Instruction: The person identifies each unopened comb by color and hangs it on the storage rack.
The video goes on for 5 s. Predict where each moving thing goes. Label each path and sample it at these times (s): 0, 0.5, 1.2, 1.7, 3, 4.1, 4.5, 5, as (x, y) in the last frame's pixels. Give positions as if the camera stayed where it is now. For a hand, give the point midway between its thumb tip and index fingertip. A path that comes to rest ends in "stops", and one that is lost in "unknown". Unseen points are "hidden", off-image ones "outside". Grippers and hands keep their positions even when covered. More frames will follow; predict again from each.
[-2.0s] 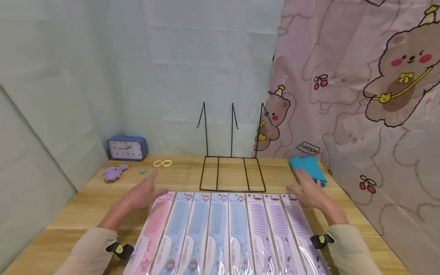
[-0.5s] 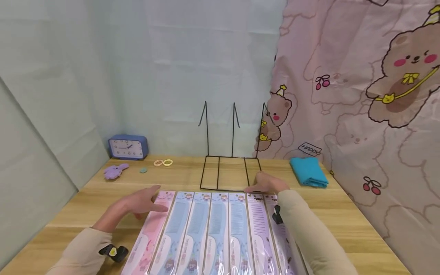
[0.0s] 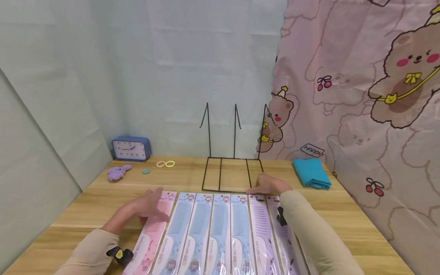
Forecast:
pink packaged comb: (153, 231) (147, 219) (182, 171) (194, 169) (207, 137) stops
left hand: (157, 204) (149, 194) (170, 149) (182, 147) (194, 132) (177, 165) (175, 194) (177, 201)

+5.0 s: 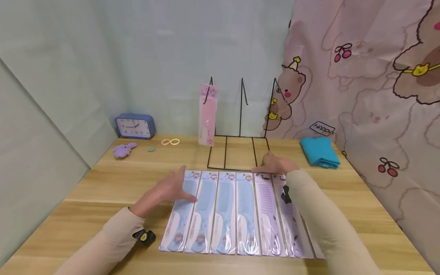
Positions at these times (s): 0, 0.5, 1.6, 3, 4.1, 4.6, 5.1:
blue packaged comb: (181, 209) (176, 208) (179, 183) (243, 141) (239, 119) (241, 114) (241, 114)
left hand: (182, 182) (179, 184) (175, 160) (233, 126) (232, 108) (228, 115) (211, 142)

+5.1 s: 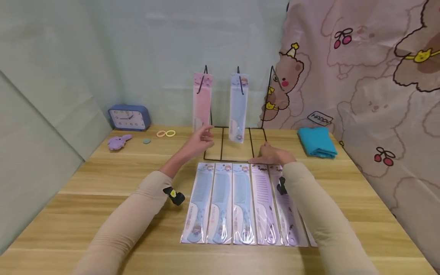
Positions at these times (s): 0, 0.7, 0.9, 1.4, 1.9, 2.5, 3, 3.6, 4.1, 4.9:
blue packaged comb: (199, 202) (199, 202) (199, 202) (196, 198) (189, 196) (198, 181) (216, 157) (240, 139) (240, 133) (237, 111)
left hand: (206, 135) (195, 166) (194, 169) (196, 169) (193, 172) (192, 158) (205, 141) (227, 122) (228, 117) (227, 101)

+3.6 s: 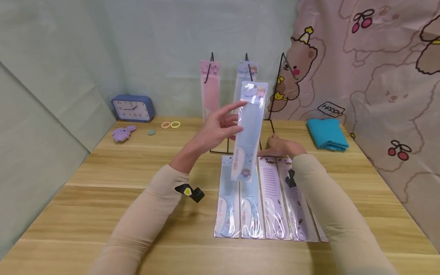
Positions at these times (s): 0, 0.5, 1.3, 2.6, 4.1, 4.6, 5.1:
blue packaged comb: (249, 132) (250, 125) (248, 102) (251, 93) stops
blue packaged comb: (228, 196) (228, 196) (228, 196) (228, 196) (220, 198) (222, 195) (216, 195)
left hand: (236, 114) (237, 109) (235, 92) (223, 132) (221, 169) (213, 168) (213, 171)

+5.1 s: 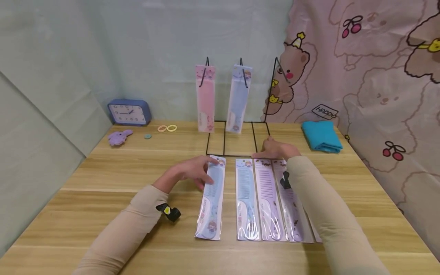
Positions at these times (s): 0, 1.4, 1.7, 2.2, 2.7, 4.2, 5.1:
blue packaged comb: (212, 197) (245, 141) (244, 134) (243, 122) (240, 108) (239, 101) (239, 101)
left hand: (209, 173) (232, 119) (232, 113) (230, 103) (229, 95) (228, 165) (238, 170)

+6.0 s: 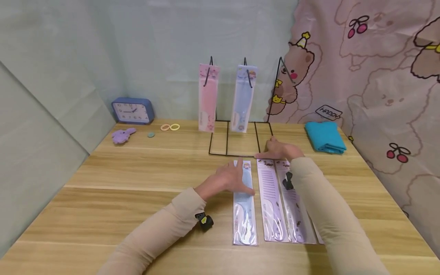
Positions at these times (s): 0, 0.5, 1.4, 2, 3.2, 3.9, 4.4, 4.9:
blue packaged comb: (244, 202) (235, 197) (247, 135) (247, 114) (242, 101) stops
left hand: (241, 174) (238, 173) (241, 115) (239, 97) (215, 140) (220, 146) (220, 149) (221, 153)

